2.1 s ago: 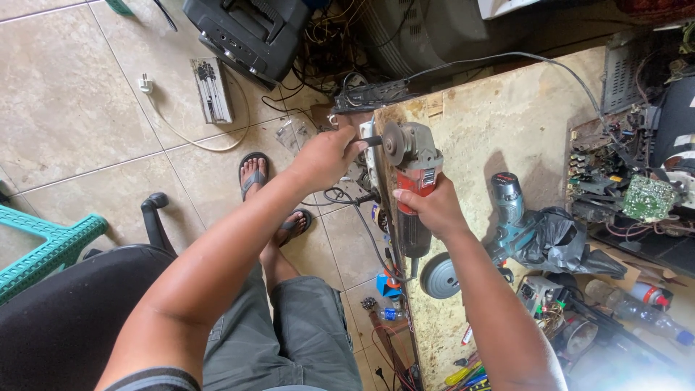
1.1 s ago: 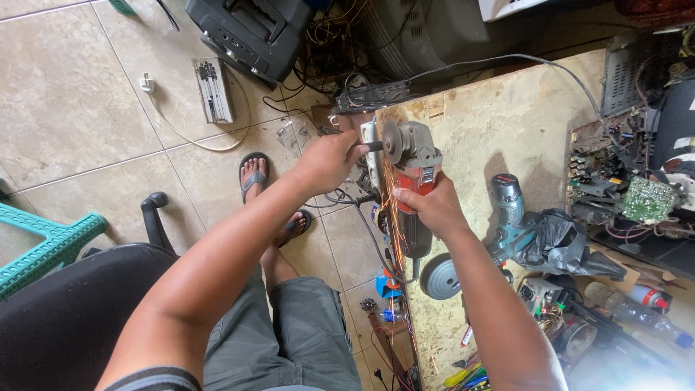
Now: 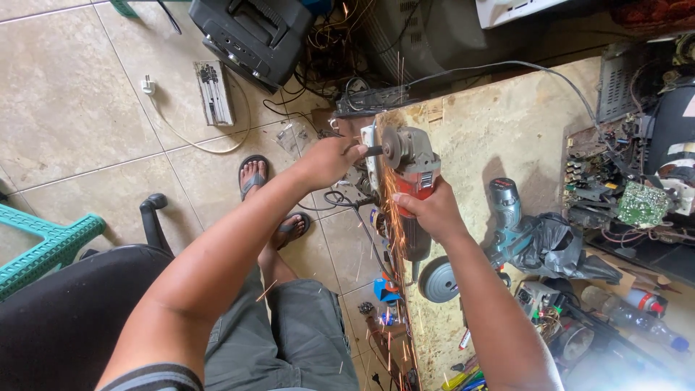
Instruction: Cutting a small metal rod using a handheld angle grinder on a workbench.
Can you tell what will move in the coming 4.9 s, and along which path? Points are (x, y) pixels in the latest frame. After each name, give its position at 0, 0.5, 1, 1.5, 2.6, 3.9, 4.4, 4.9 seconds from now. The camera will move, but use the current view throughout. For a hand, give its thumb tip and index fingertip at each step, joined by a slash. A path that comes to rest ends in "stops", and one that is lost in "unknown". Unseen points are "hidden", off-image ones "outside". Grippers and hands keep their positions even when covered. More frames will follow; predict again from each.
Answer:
red and grey angle grinder: (414, 187) (414, 188) (413, 188) (418, 193) (415, 191) (415, 191) (450, 223) (470, 249)
left hand: (363, 146)/(355, 158) (362, 144)/(361, 158) (360, 144)/(360, 159) (361, 139)/(355, 152) (362, 150)/(358, 157) (367, 153)/(360, 156) (369, 171)/(364, 168) (371, 172)/(368, 169)
right hand: (388, 204)/(405, 183) (390, 204)/(407, 184) (390, 204)/(407, 183) (398, 204)/(412, 188) (393, 204)/(411, 184) (396, 205)/(412, 188) (445, 224)/(444, 211) (499, 249)/(462, 228)

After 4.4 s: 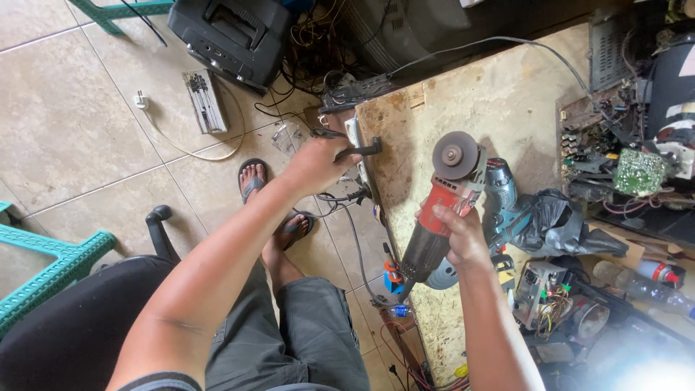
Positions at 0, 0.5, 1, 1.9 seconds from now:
red and grey angle grinder: (443, 209) (466, 233) (472, 252) (491, 309)
short dark metal rod: (357, 151) (361, 153) (366, 151) (453, 185)
left hand: (356, 163)/(352, 160) (358, 164)/(356, 162) (367, 164)/(362, 163) (447, 214)/(445, 193)
right hand: (438, 209)/(437, 197) (495, 230)/(457, 213) (467, 257)/(461, 231) (488, 319)/(479, 286)

